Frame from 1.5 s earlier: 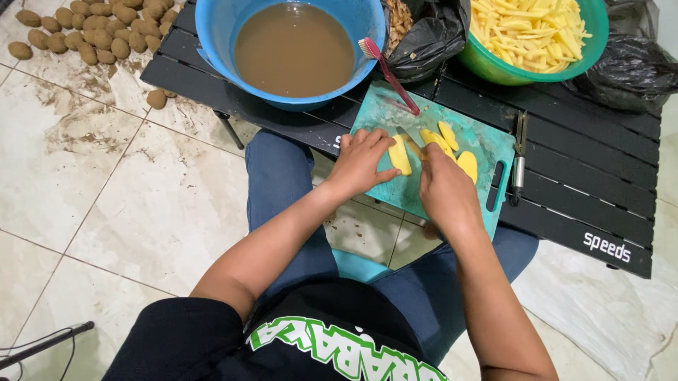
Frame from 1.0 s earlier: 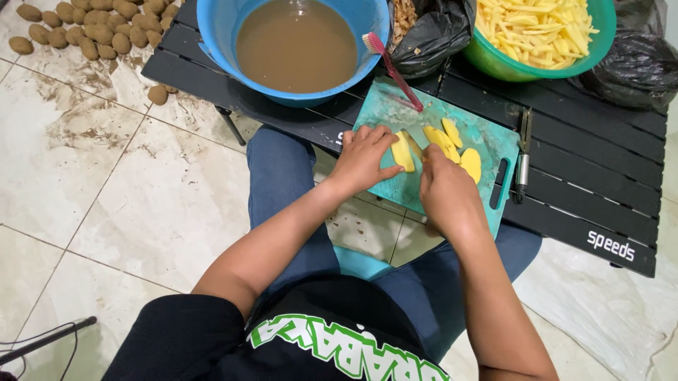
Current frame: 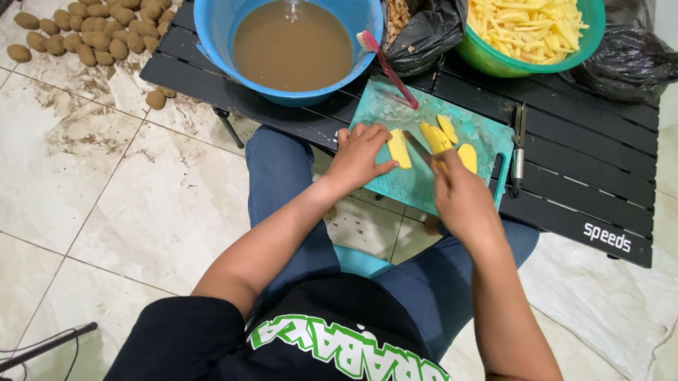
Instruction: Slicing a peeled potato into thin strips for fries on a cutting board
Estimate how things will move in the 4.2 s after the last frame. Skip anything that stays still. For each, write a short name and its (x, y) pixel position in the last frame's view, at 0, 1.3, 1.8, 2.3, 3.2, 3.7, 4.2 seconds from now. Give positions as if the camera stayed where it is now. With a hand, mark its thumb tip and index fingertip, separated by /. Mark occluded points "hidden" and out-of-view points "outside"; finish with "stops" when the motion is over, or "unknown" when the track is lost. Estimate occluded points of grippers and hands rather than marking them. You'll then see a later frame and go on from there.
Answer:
orange-handled knife: (430, 160) (421, 148) (420, 146) (426, 179) (419, 150) (427, 192) (420, 152)
right hand: (437, 176)/(434, 163) (425, 156)/(421, 151) (422, 154)/(417, 149) (431, 192)/(427, 181) (421, 158)/(419, 149) (433, 210)/(429, 201) (424, 164)/(421, 157)

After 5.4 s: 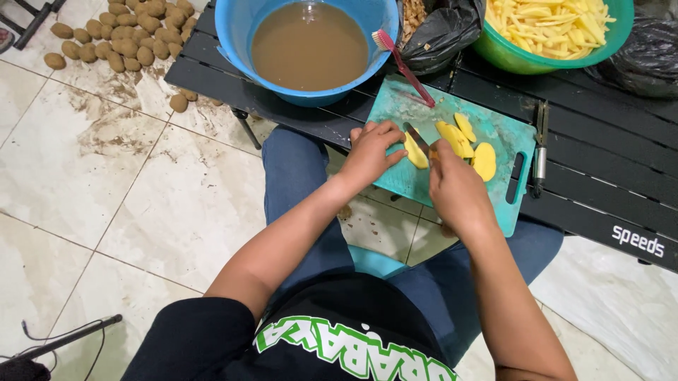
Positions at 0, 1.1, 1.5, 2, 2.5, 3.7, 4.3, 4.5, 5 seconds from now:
orange-handled knife: (429, 152) (471, 184) (441, 173) (462, 182) (550, 213) (618, 186) (623, 184) (619, 185) (625, 183)
long peeled potato slice: (415, 151) (416, 146) (411, 147) (427, 124) (530, 19) hidden hidden hidden hidden
left hand: (404, 155)/(404, 144) (403, 151)/(402, 143) (400, 143)/(402, 138) (444, 114)/(452, 119) (550, 7)/(554, 10) (511, 76)/(545, 56) (515, 72)/(531, 63) (538, 49)/(563, 37) outside
right hand: (434, 166)/(431, 154) (490, 191)/(483, 183) (457, 178)/(451, 168) (485, 194)/(478, 179) (565, 231)/(560, 216) (627, 204)/(628, 191) (630, 199)/(632, 188) stops

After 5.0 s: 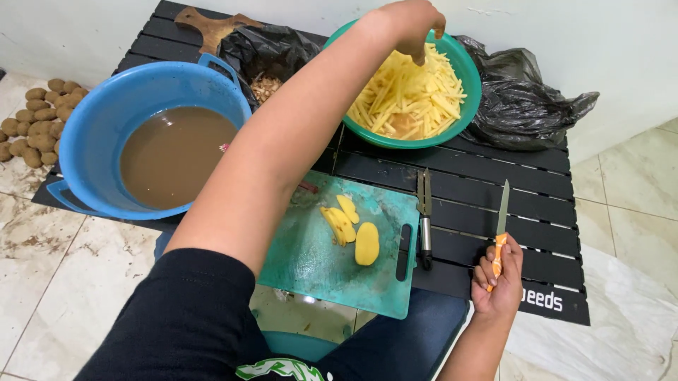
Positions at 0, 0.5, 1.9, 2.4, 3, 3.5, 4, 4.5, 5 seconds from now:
orange-handled knife: (501, 232) (501, 232) (487, 231) (370, 250) (286, 285) (293, 290) (278, 295) stops
small peeled potato slice: (347, 207) (347, 207) (336, 194) (275, 240) (272, 244) (266, 251) (273, 250) (278, 249) (279, 249)
left hand: (412, 63)/(434, 35) (425, 76)/(428, 69) (325, 198)/(330, 196) (265, 246)/(263, 227) (272, 256)/(270, 243) (273, 270)/(259, 259) (273, 267)/(272, 242) (277, 265)/(277, 235) (278, 267)/(277, 235)
right hand: (509, 249)/(509, 237) (510, 249)/(509, 235) (498, 246)/(498, 235) (380, 264)/(386, 249) (287, 309)/(291, 285) (297, 313)/(300, 293) (277, 318)/(285, 297) stops

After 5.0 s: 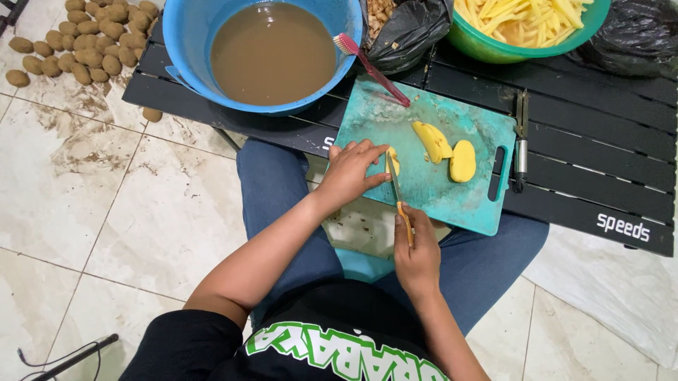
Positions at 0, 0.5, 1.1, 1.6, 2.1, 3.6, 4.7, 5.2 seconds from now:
orange-handled knife: (398, 199) (397, 198) (398, 193) (402, 191) (412, 191) (425, 207) (418, 204) (404, 203)
left hand: (389, 180)/(388, 151) (388, 179)/(383, 146) (388, 180)/(382, 147) (388, 181)/(382, 147) (388, 180)/(380, 147) (388, 171)/(388, 158) (391, 172)/(381, 163) (394, 170)/(380, 164)
right hand: (399, 219)/(402, 207) (396, 217)/(398, 205) (401, 211)/(400, 200) (398, 206)/(400, 199) (416, 206)/(415, 196) (433, 221)/(432, 209) (424, 222)/(421, 208) (403, 223)/(405, 207)

